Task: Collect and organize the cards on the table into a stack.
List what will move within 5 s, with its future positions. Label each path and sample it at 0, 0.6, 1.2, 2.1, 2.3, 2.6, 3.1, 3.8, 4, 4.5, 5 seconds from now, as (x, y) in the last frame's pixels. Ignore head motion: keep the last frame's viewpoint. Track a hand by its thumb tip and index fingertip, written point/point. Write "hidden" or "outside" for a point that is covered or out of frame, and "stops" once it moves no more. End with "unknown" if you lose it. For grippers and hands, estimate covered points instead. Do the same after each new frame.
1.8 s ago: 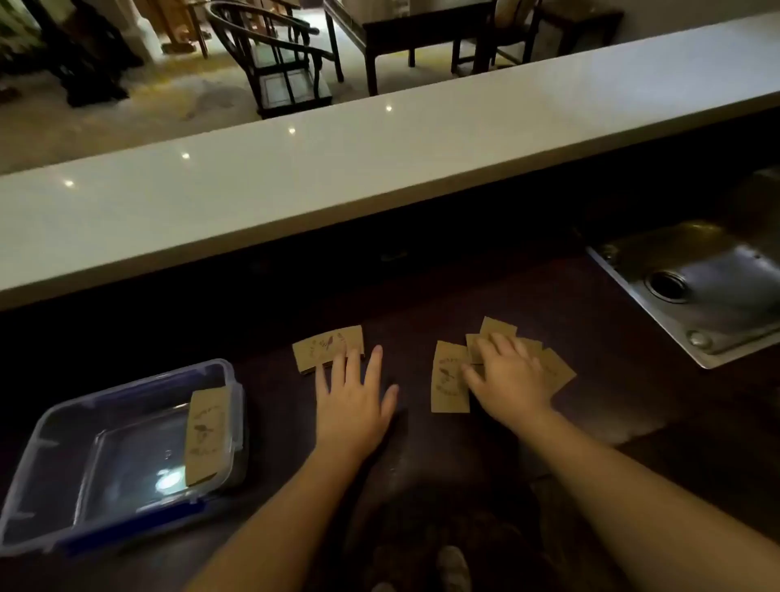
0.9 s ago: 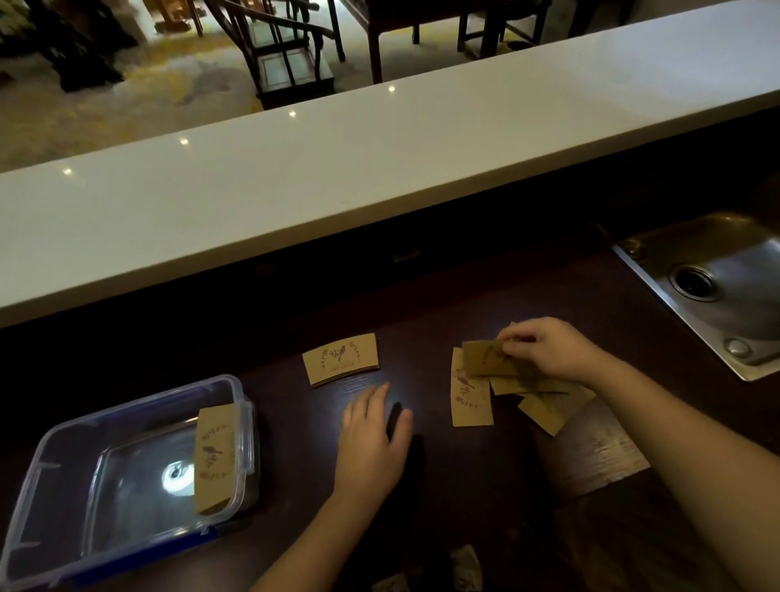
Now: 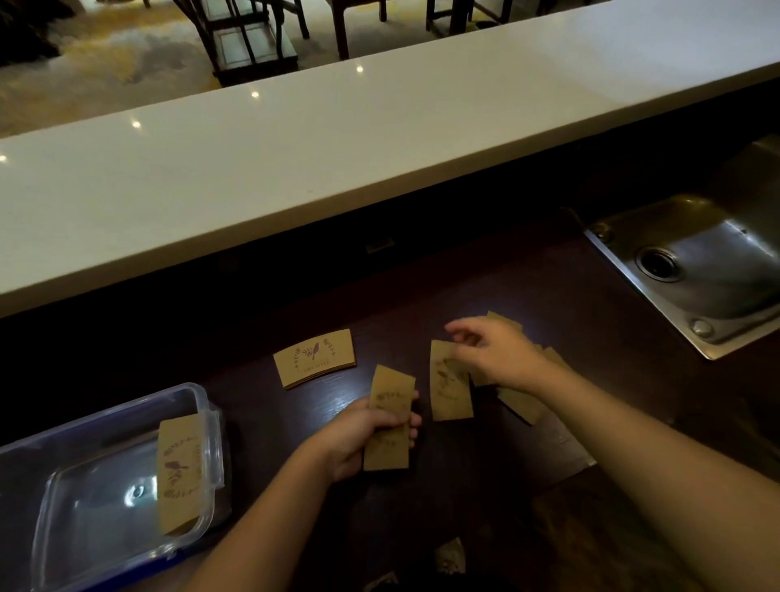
brown printed card: (469, 356) (499, 365) (437, 443) (420, 435) (416, 433) hidden hidden hidden hidden hidden hidden
brown printed card: (531, 393) (531, 393) (531, 393) (539, 387) (500, 404) (415, 438) (375, 438) hidden hidden hidden hidden
brown printed card: (498, 325) (498, 325) (498, 325) (498, 325) (498, 325) (498, 325) (494, 355) (376, 440) (361, 448) hidden hidden
brown printed card: (450, 381) (450, 381) (450, 381) (450, 381) (450, 381) (450, 381) (450, 381) (450, 381) (440, 381) (423, 382) (331, 468)
left hand: (408, 422)/(418, 403) (399, 401)/(417, 390) (432, 407)/(459, 422) (411, 414)/(434, 402) (397, 386)/(430, 398) (415, 417)/(441, 422) (377, 408)/(406, 405) (357, 371)/(418, 395) (381, 406)/(408, 406) (337, 399)/(376, 415) (326, 395)/(389, 415)
right hand: (450, 348)/(446, 326) (515, 367)/(514, 348) (409, 394)/(403, 381) (540, 378)/(555, 370) (507, 376)/(504, 363) (407, 396)/(407, 379) (480, 367)/(512, 326) (390, 383)/(389, 377) (390, 371)/(400, 345) (428, 377)/(452, 356) (356, 413)/(356, 402)

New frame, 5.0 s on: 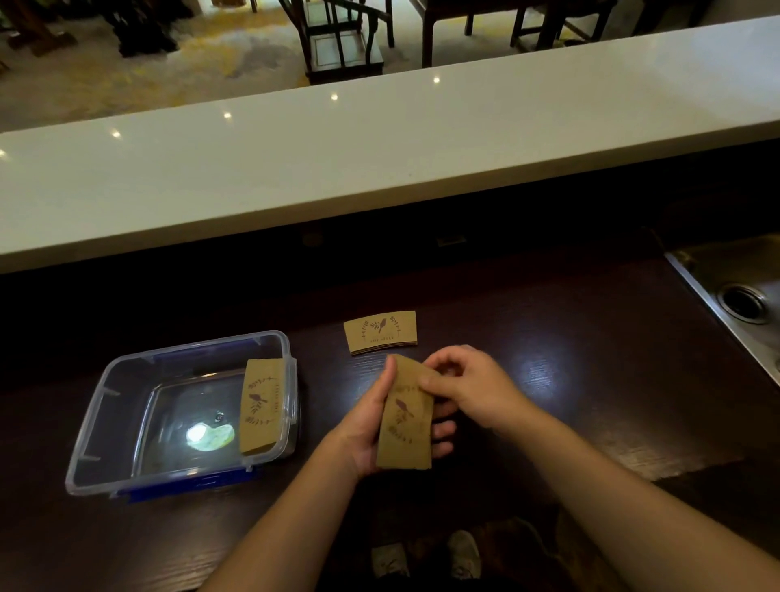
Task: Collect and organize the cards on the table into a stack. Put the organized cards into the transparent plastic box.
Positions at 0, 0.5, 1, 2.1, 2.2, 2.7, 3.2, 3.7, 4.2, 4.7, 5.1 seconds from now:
stack of brown printed cards: (380, 331) (380, 331) (380, 331) (387, 332) (388, 336) (413, 355) (406, 360) (396, 350) (396, 367) (384, 372) (342, 394)
brown printed card: (407, 413) (401, 372) (380, 312) hidden hidden hidden hidden hidden hidden hidden hidden
left hand: (399, 357)/(451, 389) (407, 385)/(394, 361) (374, 339)/(363, 301) (378, 364)/(373, 322) (384, 360)/(378, 322) (400, 380)/(396, 350) (397, 381)/(386, 356) (408, 361)/(395, 333) (414, 388)/(403, 355) (400, 376)/(382, 362) (362, 394)/(344, 381)
right hand: (421, 380)/(423, 370) (420, 363)/(420, 328) (398, 314)/(412, 294) (391, 359)/(398, 324) (392, 363)/(401, 328) (439, 374)/(420, 334) (424, 378)/(425, 332) (407, 389)/(397, 360) (417, 393)/(392, 344) (397, 425)/(418, 332) (372, 415)/(357, 356)

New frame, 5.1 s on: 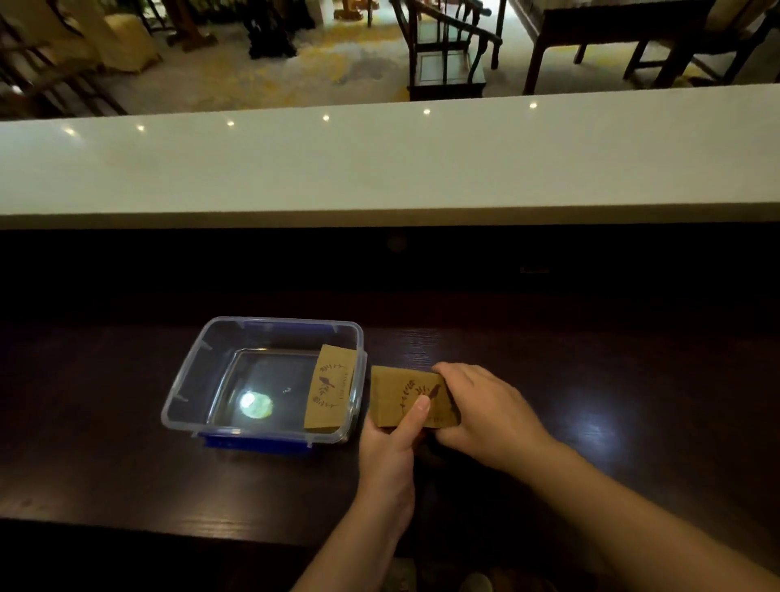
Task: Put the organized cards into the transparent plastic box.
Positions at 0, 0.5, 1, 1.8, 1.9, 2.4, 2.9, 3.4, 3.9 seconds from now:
stack of brown printed cards: (412, 397) (333, 381) (286, 356) (292, 368) (293, 371) (286, 382) (287, 394) stops
left hand: (433, 402)/(412, 385) (343, 411)/(315, 353) (294, 372)/(262, 340) (302, 395)/(281, 390) (299, 401)/(281, 394) (302, 405)/(292, 404) (274, 377)/(284, 389) (288, 376)/(298, 377) (287, 366)/(294, 375)
right hand: (434, 425)/(428, 364) (338, 401)/(326, 355) (295, 371)/(243, 319) (348, 371)/(336, 375) stops

